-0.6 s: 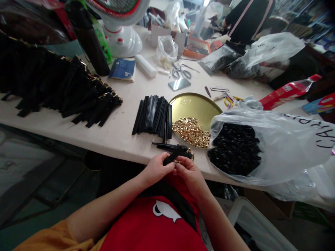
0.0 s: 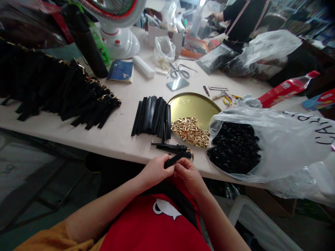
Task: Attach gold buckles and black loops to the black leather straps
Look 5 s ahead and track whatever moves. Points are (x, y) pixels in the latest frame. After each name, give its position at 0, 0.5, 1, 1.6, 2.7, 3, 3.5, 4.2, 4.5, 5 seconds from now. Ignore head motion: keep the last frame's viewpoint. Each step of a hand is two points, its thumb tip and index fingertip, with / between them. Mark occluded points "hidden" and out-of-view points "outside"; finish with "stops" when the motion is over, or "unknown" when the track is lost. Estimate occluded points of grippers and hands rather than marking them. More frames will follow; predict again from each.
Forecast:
black leather strap: (174, 160) (175, 163) (175, 163) (176, 163) (176, 160) (179, 161) (179, 159) (180, 158) (181, 153) (182, 160)
gold buckle: (178, 163) (180, 159) (172, 164) (170, 165) hidden hidden hidden hidden hidden hidden
small black loop: hidden hidden hidden hidden hidden hidden hidden (212, 142) (188, 151) (185, 160)
left hand: (175, 166)/(173, 167) (171, 165)/(171, 171) (173, 169)/(173, 171) (175, 167)/(172, 171) (177, 163)/(175, 166) (180, 163)/(178, 166) (179, 161)/(177, 163) (180, 160)/(179, 163) (183, 154)/(184, 156) (183, 162)/(183, 165)
right hand: (176, 164)/(176, 164) (182, 160)/(185, 157) (176, 166)/(176, 161) (177, 164)/(176, 167) (220, 142)/(221, 143) (220, 144)/(222, 148) (218, 152)/(222, 155) (214, 140)/(213, 144) (193, 147)/(187, 148) (188, 157)/(183, 160)

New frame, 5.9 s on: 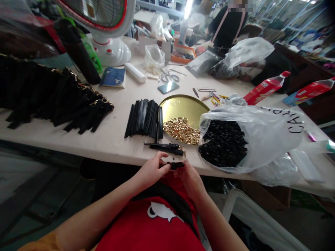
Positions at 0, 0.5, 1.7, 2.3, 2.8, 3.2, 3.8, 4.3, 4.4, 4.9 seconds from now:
black leather strap: (175, 165) (171, 172) (164, 174) (166, 178) (166, 182) (166, 181) (164, 176) (165, 176) (165, 176) (164, 180)
left hand: (170, 165)/(169, 158) (169, 170)/(167, 169) (164, 176)/(165, 175) (164, 179)/(166, 177) (166, 180)/(167, 182) (164, 180)/(161, 190) (167, 180)/(163, 184) (162, 180)/(160, 185) (163, 180)/(160, 186) (162, 179)/(157, 190)
right hand: (184, 161)/(175, 167) (172, 168)/(170, 174) (168, 173)/(167, 173) (170, 175)/(169, 176) (170, 178)/(168, 179) (170, 179)/(167, 181) (169, 171)/(168, 173) (171, 173)/(169, 173) (171, 173)/(169, 173) (169, 177)/(167, 178)

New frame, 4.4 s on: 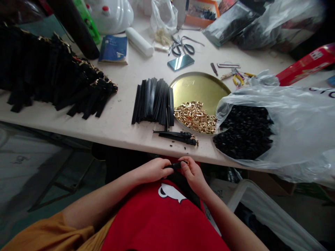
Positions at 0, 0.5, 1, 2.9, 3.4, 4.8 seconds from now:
black leather strap: (175, 166) (175, 170) (176, 171) (98, 100) hidden hidden
small bunch of buckled straps: (178, 137) (178, 137) (178, 137) (95, 98) hidden hidden
left hand: (174, 171)/(170, 175) (173, 169)/(167, 179) (176, 176)/(171, 181) (97, 83)/(88, 67) (132, 88)/(133, 87) (197, 158)/(191, 155)

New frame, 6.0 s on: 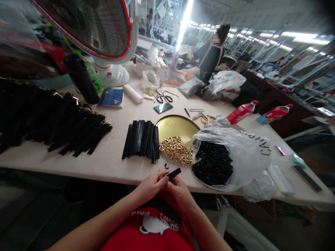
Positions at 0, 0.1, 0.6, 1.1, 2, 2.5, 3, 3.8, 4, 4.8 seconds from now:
black leather strap: (172, 174) (166, 168) (161, 161) (164, 159) (163, 175) (168, 171) (170, 176) (171, 173) (170, 171) (167, 171)
gold buckle: hidden hidden (180, 148) (169, 167) (169, 168) (163, 173) (164, 179) hidden hidden hidden
small black loop: hidden hidden hidden hidden hidden hidden hidden hidden (208, 154) (172, 170)
right hand: (168, 179)/(165, 175) (173, 170)/(171, 167) (180, 148)/(180, 149) (171, 163)/(170, 167) (173, 170)/(171, 164) (168, 173)/(167, 175) (167, 177)/(167, 179) (210, 157)/(208, 156) (209, 155)/(209, 155) (173, 172)/(169, 164)

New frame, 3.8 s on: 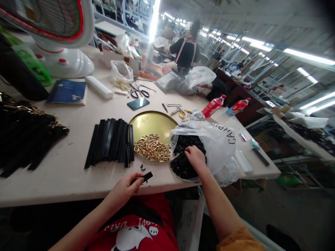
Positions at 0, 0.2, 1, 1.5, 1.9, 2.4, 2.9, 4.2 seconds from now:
black leather strap: (146, 177) (144, 175) (140, 176) (139, 180) (141, 178) (139, 182) (140, 189) (131, 196)
small black loop: hidden (185, 149) (145, 174) (143, 179) (142, 178) (137, 184) hidden hidden
left hand: (144, 179)/(144, 181) (143, 177)/(142, 181) (137, 179)/(138, 180) (137, 182)/(139, 185) (140, 181)/(139, 183) (133, 186)/(135, 179) (137, 188)/(136, 180) (129, 200)/(134, 194)
right hand: (187, 152)/(185, 152) (186, 150)/(186, 150) (145, 176)/(142, 168) (144, 179)/(140, 169) (143, 178)/(142, 177) (144, 180)/(139, 184) (140, 189)/(136, 190) (135, 194)/(135, 190)

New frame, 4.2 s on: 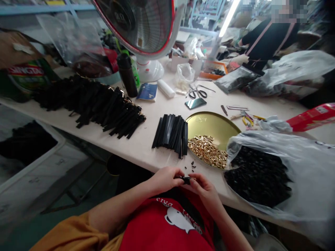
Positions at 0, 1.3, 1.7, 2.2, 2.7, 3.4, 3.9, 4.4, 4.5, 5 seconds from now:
black leather strap: hidden (165, 128) (198, 156) (209, 169) (204, 167) (199, 167) (196, 174) (196, 177) (193, 179) (193, 176)
small black loop: hidden hidden hidden hidden (244, 158) (205, 166) (200, 173) (198, 176) stops
left hand: (184, 182)/(186, 179) (162, 133)/(161, 130) (192, 172)/(199, 162) (199, 169)/(204, 167) (202, 171)/(199, 176) (197, 171)/(196, 177) (194, 175)/(192, 184) (194, 179)/(192, 185) (193, 181)/(190, 188) (191, 179)/(188, 186)
right hand: (189, 180)/(188, 176) (192, 168)/(190, 164) (197, 174)/(195, 163) (244, 163)/(239, 159) (245, 160)/(244, 160) (208, 169)/(205, 161) (202, 175)/(199, 169) (198, 180)/(196, 174) stops

